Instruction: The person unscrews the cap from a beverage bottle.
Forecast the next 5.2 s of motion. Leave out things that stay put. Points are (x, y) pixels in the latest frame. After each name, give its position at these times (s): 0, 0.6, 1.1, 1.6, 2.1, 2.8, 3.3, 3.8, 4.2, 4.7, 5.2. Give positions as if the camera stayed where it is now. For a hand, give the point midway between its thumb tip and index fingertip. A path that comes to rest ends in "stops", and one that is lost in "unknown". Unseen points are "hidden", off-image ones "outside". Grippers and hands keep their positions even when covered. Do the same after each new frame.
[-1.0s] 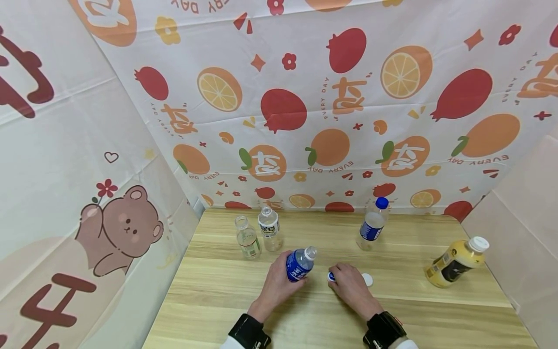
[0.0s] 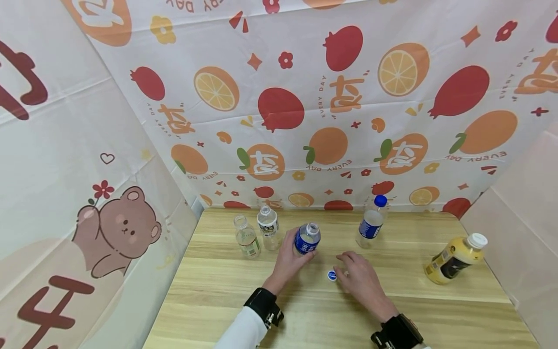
clear bottle with blue and white label: (370, 226) (370, 226) (370, 226) (370, 226) (370, 226) (370, 226) (370, 225) (371, 226) (369, 230) (356, 241) (338, 249)
solid blue bottle cap: (380, 201) (380, 201) (380, 201) (380, 201) (380, 201) (380, 201) (381, 200) (385, 204) (390, 208) (386, 219) (365, 224)
left hand: (307, 243) (308, 233) (308, 233) (303, 240) (290, 258) (282, 273) (280, 273) (282, 271) (289, 266) (303, 262) (317, 258)
right hand: (336, 268) (342, 268) (342, 268) (349, 263) (377, 241) (385, 213) (377, 211) (380, 214) (382, 219) (372, 233) (351, 239)

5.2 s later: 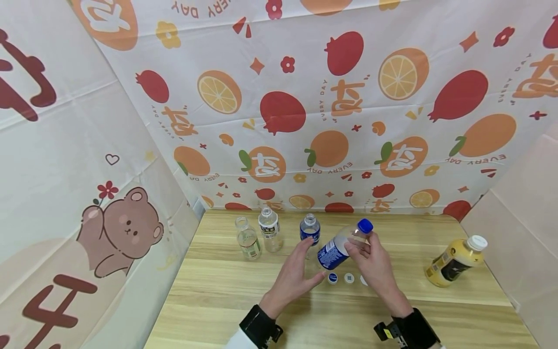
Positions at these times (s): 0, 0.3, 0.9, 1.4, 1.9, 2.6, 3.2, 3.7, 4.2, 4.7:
clear bottle with blue and white label: (338, 250) (333, 252) (329, 254) (321, 260) (317, 266) (316, 273) stops
solid blue bottle cap: (365, 226) (359, 228) (351, 234) (348, 244) (350, 251) (346, 253) (346, 253) (343, 254) (347, 251) (343, 254)
left hand: (318, 260) (324, 257) (326, 258) (318, 264) (315, 271) (315, 278) (317, 280) (316, 284) (314, 280) (313, 281)
right hand: (351, 240) (345, 242) (338, 248) (348, 242) (341, 254) stops

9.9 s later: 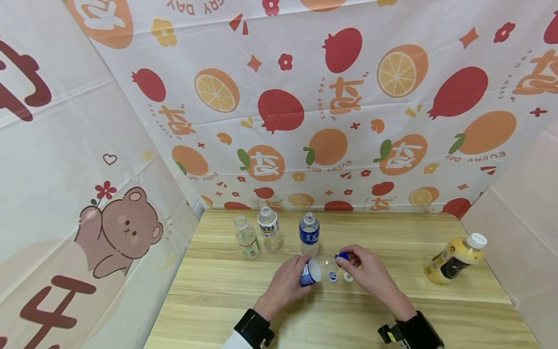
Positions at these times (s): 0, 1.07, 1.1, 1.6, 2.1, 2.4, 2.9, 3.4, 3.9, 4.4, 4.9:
clear bottle with blue and white label: (310, 271) (306, 271) (306, 271) (305, 271) (305, 271) (305, 270) (310, 269) (319, 266) (327, 266) (333, 258) (353, 237)
solid blue bottle cap: (343, 256) (376, 268) (376, 268) (384, 276) stops
left hand: (310, 278) (304, 277) (304, 277) (303, 277) (303, 275) (303, 275) (309, 273) (318, 273) (325, 273) (317, 268) (296, 268)
right hand: (338, 261) (372, 273) (373, 274) (384, 281) (383, 283) (383, 283) (374, 266) (346, 263) (338, 259) (347, 253) (363, 229)

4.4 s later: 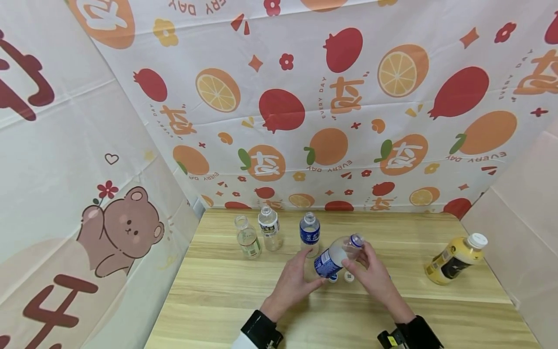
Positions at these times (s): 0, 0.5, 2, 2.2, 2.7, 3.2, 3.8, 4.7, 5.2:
clear bottle with blue and white label: (334, 258) (354, 237) (350, 234) stops
yellow bottle with black label: (452, 261) (452, 261) (452, 261) (452, 261) (452, 261) (452, 261) (453, 260) (431, 255) (395, 261)
white cap of the yellow bottle: (478, 240) (478, 240) (478, 240) (478, 240) (478, 240) (478, 240) (477, 240) (470, 239) (434, 240)
left hand: (317, 267) (297, 268) (292, 269) (291, 269) (288, 268) (287, 271) (287, 271) (289, 271) (300, 272)
right hand: (348, 253) (363, 229) (393, 237) (414, 237) (481, 232) (484, 243) (472, 247) (459, 249) (423, 251)

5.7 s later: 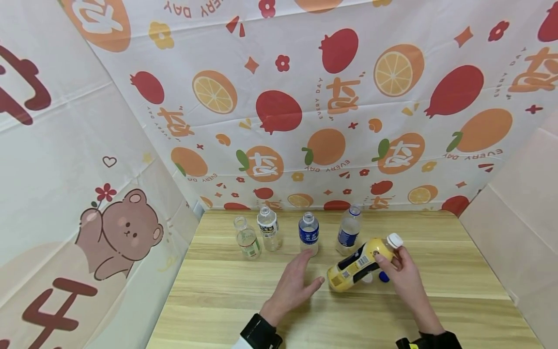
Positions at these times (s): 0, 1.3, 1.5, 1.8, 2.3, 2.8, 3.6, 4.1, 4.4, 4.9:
yellow bottle with black label: (359, 265) (333, 265) (326, 266) (321, 272) (316, 275) (315, 278) (315, 275) (314, 275) (315, 276) (316, 271)
white cap of the yellow bottle: (394, 240) (358, 247) (351, 248) (345, 255) (339, 257) (338, 261) (338, 257) (338, 259) (339, 261) (342, 256)
left hand: (317, 270) (330, 270) (323, 272) (317, 277) (315, 284) (312, 289) (310, 284) (310, 284) (312, 285) (311, 279)
right hand: (384, 251) (349, 257) (353, 253) (347, 256) (337, 260) (337, 265) (335, 257) (335, 261) (337, 264) (335, 257)

